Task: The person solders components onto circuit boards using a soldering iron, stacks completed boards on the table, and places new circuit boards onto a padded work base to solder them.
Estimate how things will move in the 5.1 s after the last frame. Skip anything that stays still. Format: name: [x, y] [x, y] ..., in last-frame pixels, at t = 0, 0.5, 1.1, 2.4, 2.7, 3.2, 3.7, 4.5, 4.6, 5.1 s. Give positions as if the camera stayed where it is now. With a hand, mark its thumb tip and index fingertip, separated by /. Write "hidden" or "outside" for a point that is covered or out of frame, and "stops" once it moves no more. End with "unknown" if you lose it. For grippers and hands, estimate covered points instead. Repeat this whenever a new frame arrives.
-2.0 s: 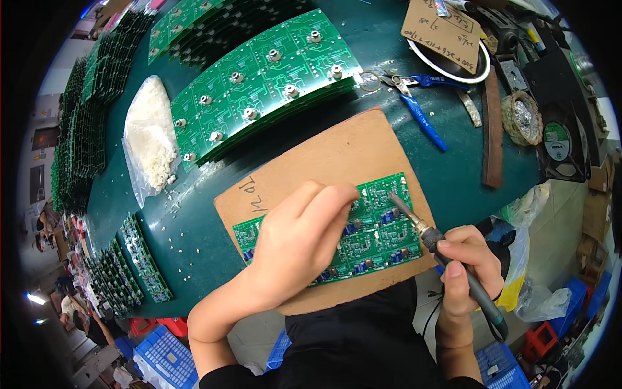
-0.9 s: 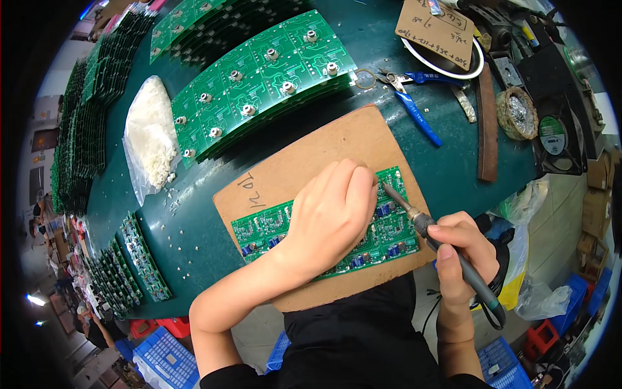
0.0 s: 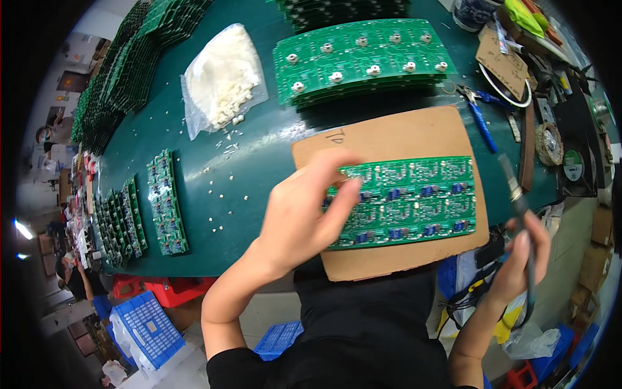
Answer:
soldering iron: [523, 219] [376, 278] [373, 279] [410, 276] [415, 275] [434, 268] [438, 269] [464, 264] [464, 264] [477, 266]
left hand: [356, 191]/[361, 176] [313, 218]/[314, 215] [320, 220]/[321, 215] [349, 217]/[353, 212] [346, 215]/[354, 209] [378, 214]/[385, 205] [382, 210]/[390, 206] [410, 208]/[418, 201] stops
right hand: [520, 233]/[525, 214] [369, 281]/[370, 264] [368, 281]/[363, 263] [400, 279]/[401, 260] [409, 279]/[410, 260] [428, 272]/[432, 255] [431, 273]/[434, 254] [455, 270]/[460, 252] [456, 273]/[461, 255] [471, 273]/[476, 255]

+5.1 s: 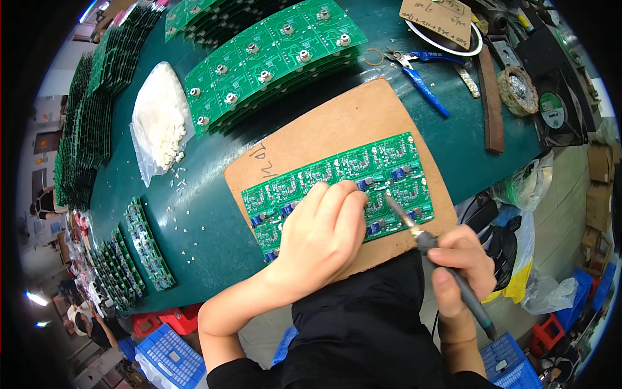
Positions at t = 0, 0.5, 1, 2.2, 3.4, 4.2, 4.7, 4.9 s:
soldering iron: [440, 261] [461, 252] [468, 252] [467, 191] [430, 223] [448, 213] [485, 157] [474, 162]
green circuit board panel: [340, 196] [340, 196] [340, 196] [333, 198] [281, 230] [276, 243] [112, 257] [135, 244]
left hand: [353, 205]/[361, 200] [386, 197]/[392, 187] [390, 193]/[398, 187] [246, 205]/[238, 196] [221, 212]/[212, 207] [243, 242]/[230, 227] [127, 269]/[123, 271] [140, 248]/[138, 246]
right hand: [434, 269]/[437, 248] [451, 259]/[452, 239] [453, 260]/[454, 239] [423, 207]/[444, 196] [339, 257]/[345, 259] [358, 242]/[363, 234] [454, 164]/[450, 141] [442, 171]/[433, 155]

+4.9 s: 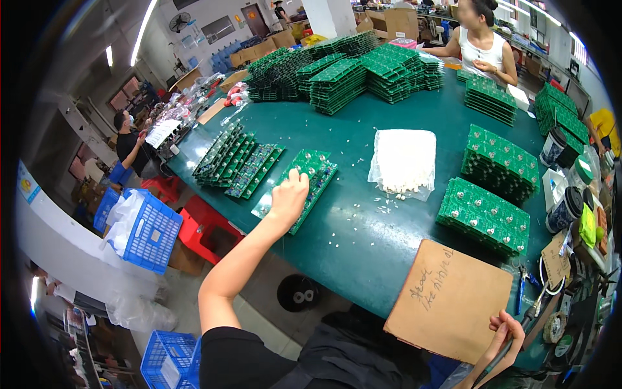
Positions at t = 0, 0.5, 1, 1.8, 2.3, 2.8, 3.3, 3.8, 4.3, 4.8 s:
soldering iron: [520, 331] [518, 349] [509, 356] [556, 344] [563, 321] [545, 243] [541, 245] [556, 267] [511, 313] [510, 310]
green circuit board panel: [485, 214] [485, 214] [485, 214] [485, 214] hidden hidden hidden hidden [452, 304] [455, 301]
cardboard and pink foam pad: [452, 301] [452, 301] [451, 308] [462, 337] [503, 248] [485, 215] [483, 220] [484, 222] [445, 298] [445, 298]
left hand: [297, 186]/[298, 184] [321, 193]/[309, 185] [407, 253]/[419, 245] [455, 196]/[460, 191] [432, 177]/[443, 183] [440, 185]/[437, 195] [446, 188]/[440, 192] [434, 205]/[436, 184] [397, 271]/[407, 279] [394, 277]/[413, 282]
right hand: [506, 327]/[508, 318] [503, 346]/[505, 340] [467, 372]/[494, 366] [528, 358]/[530, 338] [542, 313]/[549, 322] [532, 239]/[540, 240] [527, 234]/[537, 235] [537, 260]/[550, 254] [490, 327]/[496, 321] [495, 324]/[495, 319]

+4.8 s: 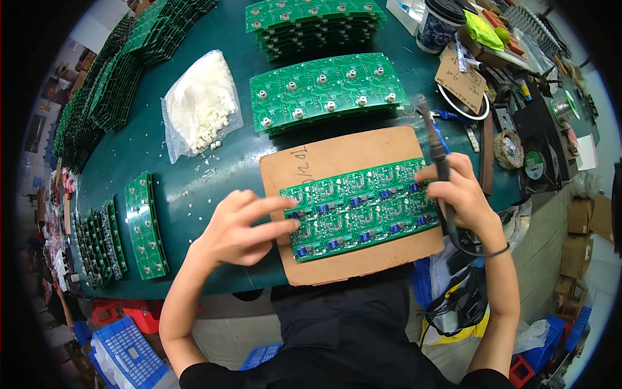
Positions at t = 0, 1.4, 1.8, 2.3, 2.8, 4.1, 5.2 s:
soldering iron: [442, 170] [345, 242] [330, 244] [348, 233] [350, 210] [370, 232] [411, 231]
left hand: [269, 237]/[291, 229] [280, 200]/[277, 195] [282, 201]/[280, 196] [285, 206]/[278, 199] [285, 199]/[282, 193] [311, 193]/[310, 185] [317, 190]/[320, 180]
right hand: [434, 195]/[430, 193] [340, 249]/[336, 226] [327, 252]/[319, 225] [342, 243]/[338, 218] [347, 211]/[337, 199] [366, 237]/[359, 215] [407, 231]/[405, 216]

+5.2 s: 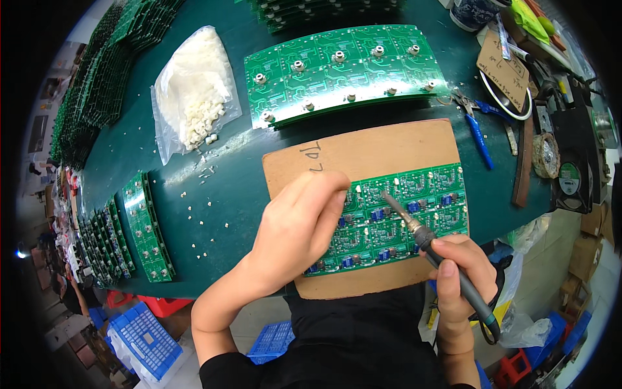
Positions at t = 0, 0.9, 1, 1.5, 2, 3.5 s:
soldering iron: [442, 260] [446, 257] [442, 253] [443, 252] [473, 248] [500, 241]
left hand: [336, 199]/[341, 189] [349, 201]/[350, 190] [358, 196]/[360, 187] [365, 192]/[369, 186] [364, 191]/[371, 184] [405, 187]/[411, 174]
right hand: [438, 259]/[438, 240] [440, 258]/[439, 239] [435, 253]/[436, 234] [432, 252]/[432, 232] [470, 248]/[466, 233] [499, 241]/[493, 227]

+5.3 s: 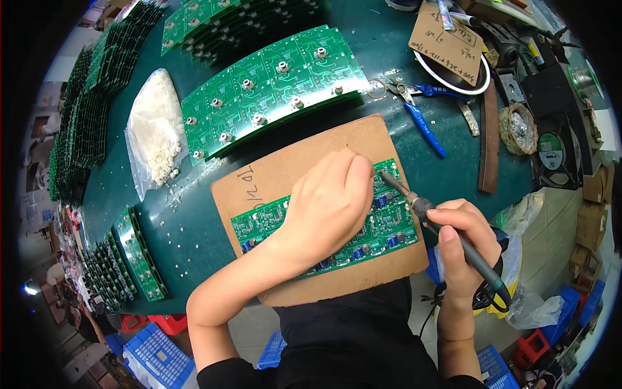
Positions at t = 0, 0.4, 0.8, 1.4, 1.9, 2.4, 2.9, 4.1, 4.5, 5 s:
soldering iron: [447, 231] [487, 212] [511, 184] [313, 317] [298, 313] [308, 310] [342, 313] [362, 305] [373, 296] [377, 294]
left hand: [362, 181]/[362, 175] [363, 182]/[366, 179] [349, 179]/[353, 172] [244, 258]/[243, 258] [252, 253]/[247, 253] [256, 255]/[253, 255] [255, 261]/[250, 257] [280, 250]/[281, 246] [305, 241]/[304, 237] [310, 238]/[310, 237]
right hand: [443, 228]/[436, 212] [490, 208]/[486, 189] [508, 176]/[509, 159] [311, 316]/[301, 308] [300, 314]/[283, 304] [308, 312]/[293, 299] [340, 312]/[334, 302] [354, 304]/[350, 292] [366, 297]/[364, 284] [370, 293]/[366, 282]

